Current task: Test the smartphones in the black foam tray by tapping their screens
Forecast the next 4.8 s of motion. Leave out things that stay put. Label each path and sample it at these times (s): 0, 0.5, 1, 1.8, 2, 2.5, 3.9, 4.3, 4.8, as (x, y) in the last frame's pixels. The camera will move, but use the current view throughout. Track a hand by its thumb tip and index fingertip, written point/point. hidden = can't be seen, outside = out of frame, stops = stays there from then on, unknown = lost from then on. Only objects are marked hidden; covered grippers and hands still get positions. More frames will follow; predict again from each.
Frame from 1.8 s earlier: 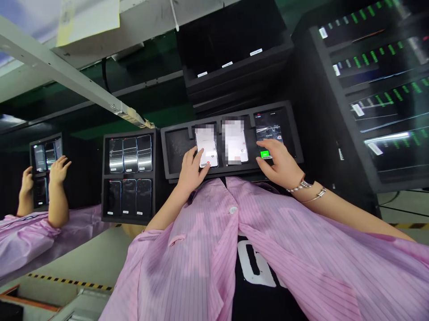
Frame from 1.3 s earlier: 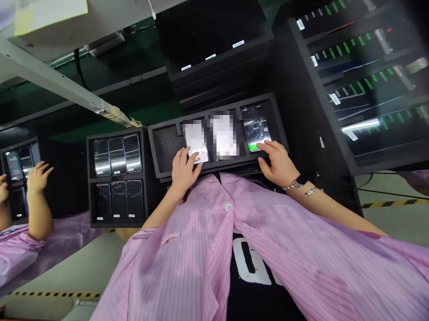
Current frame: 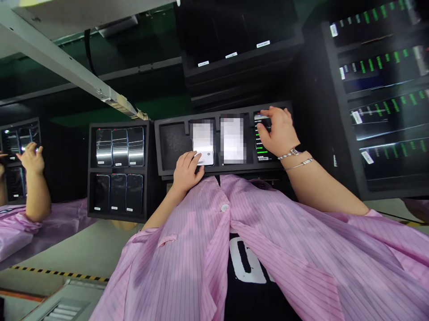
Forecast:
left hand: (201, 166)/(201, 155) (202, 165)/(202, 155) (202, 165)/(201, 156) (201, 164)/(200, 155) (201, 164)/(201, 155) (201, 164)/(201, 155) (207, 167)/(202, 153) (208, 146)/(201, 129) (205, 162)/(197, 147)
right hand: (260, 126)/(260, 114) (271, 158)/(273, 146) (258, 127)/(258, 114) (233, 171)/(235, 155) (253, 170)/(260, 151) (268, 168)/(277, 147) (236, 165)/(240, 153) (235, 144)/(241, 129) (229, 166)/(232, 149)

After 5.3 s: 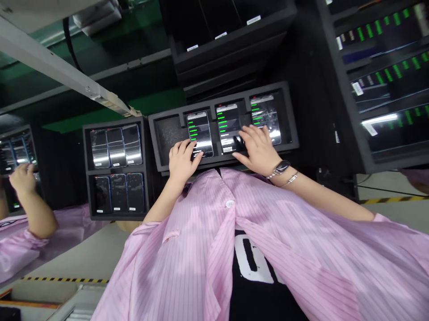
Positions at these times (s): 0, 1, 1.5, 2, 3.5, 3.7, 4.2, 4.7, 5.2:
left hand: (202, 153)/(196, 142) (210, 153)/(197, 133) (205, 155)/(196, 141) (205, 155)/(198, 142) (193, 152)/(192, 137) (195, 150)/(191, 137) (200, 151)/(194, 138) (201, 155)/(197, 147) (199, 153)/(197, 146)
right hand: (234, 154)/(238, 132) (245, 131)/(252, 115) (241, 143)/(246, 124) (243, 143)/(244, 131) (232, 168)/(228, 145) (231, 167)/(230, 144) (250, 156)/(256, 130) (232, 159)/(229, 142) (234, 159)/(240, 134)

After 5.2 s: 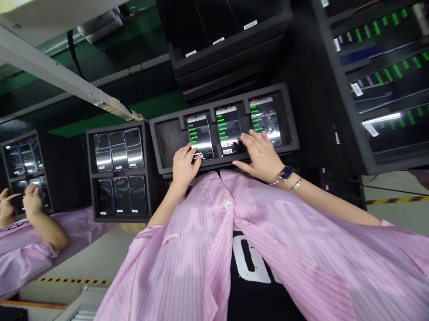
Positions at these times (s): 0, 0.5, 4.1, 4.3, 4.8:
black smartphone: (229, 130) (229, 130) (172, 125) (225, 129) (231, 133)
left hand: (199, 155)/(197, 149) (193, 144)/(192, 130) (185, 111)/(180, 97) (218, 115)/(214, 100) (210, 146)/(207, 128)
right hand: (233, 161)/(240, 136) (268, 133)/(286, 104) (259, 114)/(260, 109) (269, 114)/(272, 102) (264, 148)/(261, 132)

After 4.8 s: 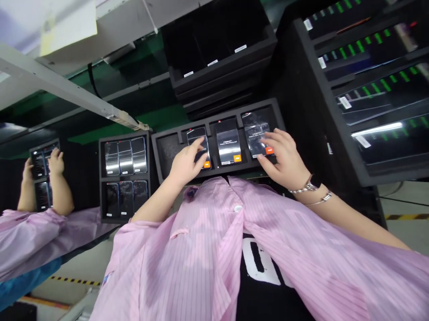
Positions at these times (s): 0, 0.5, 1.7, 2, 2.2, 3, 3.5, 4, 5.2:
left hand: (207, 155)/(204, 138) (205, 178)/(196, 160) (205, 177)/(198, 160) (206, 175)/(199, 160) (206, 167)/(198, 154) (203, 162)/(195, 149) (201, 160)/(192, 148) (209, 109)/(206, 115) (199, 166)/(193, 154)
right hand: (257, 157)/(255, 142) (243, 179)/(238, 165) (240, 173)/(242, 154) (236, 171)/(238, 156) (233, 164)/(238, 150) (220, 168)/(222, 150) (243, 157)/(251, 137) (240, 98)/(247, 104) (256, 154)/(257, 141)

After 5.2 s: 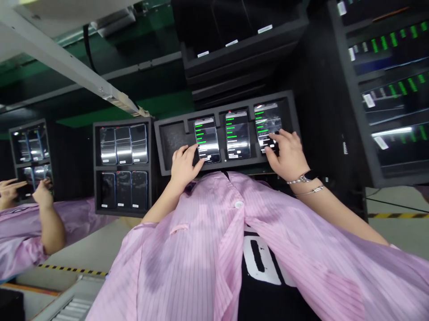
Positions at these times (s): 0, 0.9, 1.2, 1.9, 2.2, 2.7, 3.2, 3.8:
black foam tray with four slots: (228, 136) (228, 135) (235, 130) (229, 134) stops
black smartphone: (238, 135) (237, 134) (242, 125) (238, 133) stops
black smartphone: (269, 128) (270, 128) (281, 118) (270, 127) stops
left hand: (203, 159)/(197, 145) (165, 162)/(149, 151) (160, 156)/(136, 138) (207, 170)/(199, 151) (207, 168)/(196, 150) (209, 161)/(201, 148) (208, 160)/(202, 147) (168, 154)/(159, 145)
right hand: (265, 149)/(267, 135) (292, 141)/(306, 129) (331, 119)/(338, 105) (237, 167)/(234, 154) (256, 164)/(259, 149) (235, 164)/(235, 149) (231, 164)/(233, 147) (281, 139)/(294, 125)

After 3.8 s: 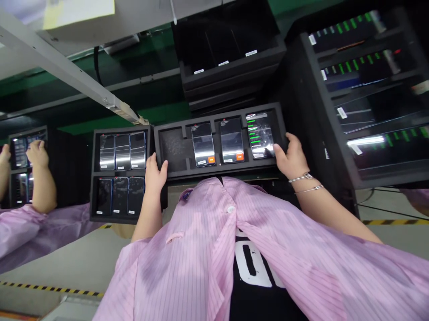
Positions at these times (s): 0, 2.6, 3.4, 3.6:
black foam tray with four slots: (222, 142) hidden (400, 72) (400, 72)
black smartphone: (204, 144) hidden (394, 36) (394, 36)
black smartphone: (231, 140) hidden (401, 81) (401, 81)
black smartphone: (261, 136) hidden (425, 131) (425, 131)
left hand: (167, 160)/(158, 152) (189, 119)/(178, 75) (197, 143)/(194, 126) (187, 147)/(181, 132)

